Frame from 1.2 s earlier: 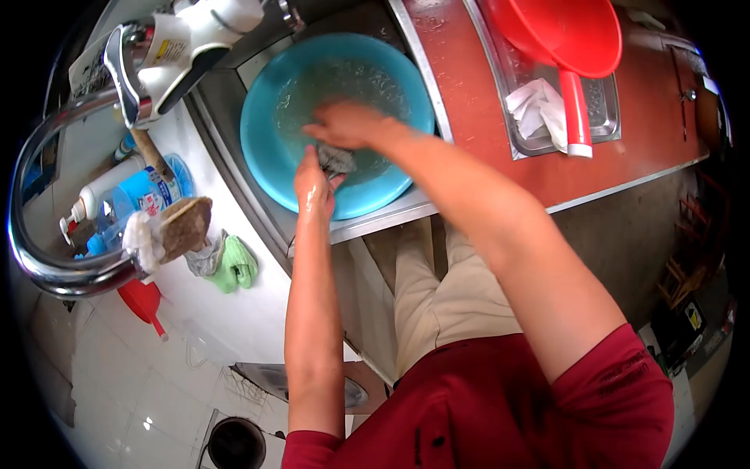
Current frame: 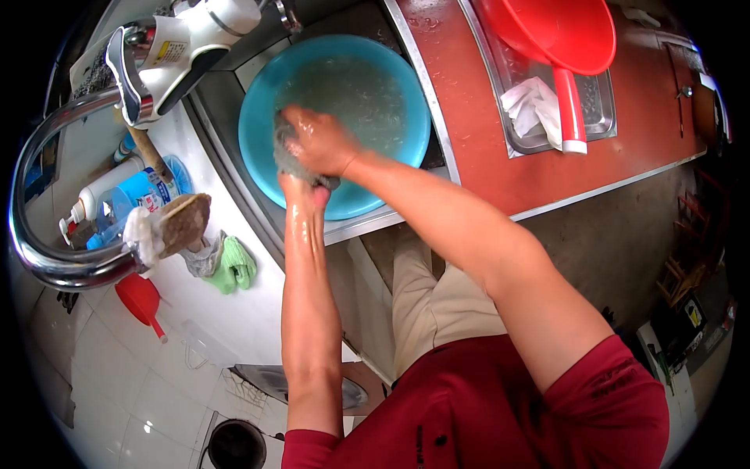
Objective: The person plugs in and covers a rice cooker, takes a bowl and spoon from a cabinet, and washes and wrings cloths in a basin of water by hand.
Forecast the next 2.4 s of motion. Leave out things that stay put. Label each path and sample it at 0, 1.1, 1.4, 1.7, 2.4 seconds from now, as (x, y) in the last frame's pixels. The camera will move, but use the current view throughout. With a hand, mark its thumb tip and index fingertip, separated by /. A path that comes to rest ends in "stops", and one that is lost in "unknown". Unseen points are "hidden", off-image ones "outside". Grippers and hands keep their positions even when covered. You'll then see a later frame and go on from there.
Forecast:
gray wet cloth: (293, 155) (284, 183) (320, 156) (343, 150) (294, 181)
left hand: (287, 134)/(304, 130) (277, 140)/(298, 129) (295, 137)/(307, 129) (312, 148)/(332, 152) (280, 145)/(289, 139)
right hand: (285, 145)/(281, 122) (279, 204)/(277, 181) (298, 130)/(304, 113) (352, 130)/(347, 112) (281, 199)/(290, 189)

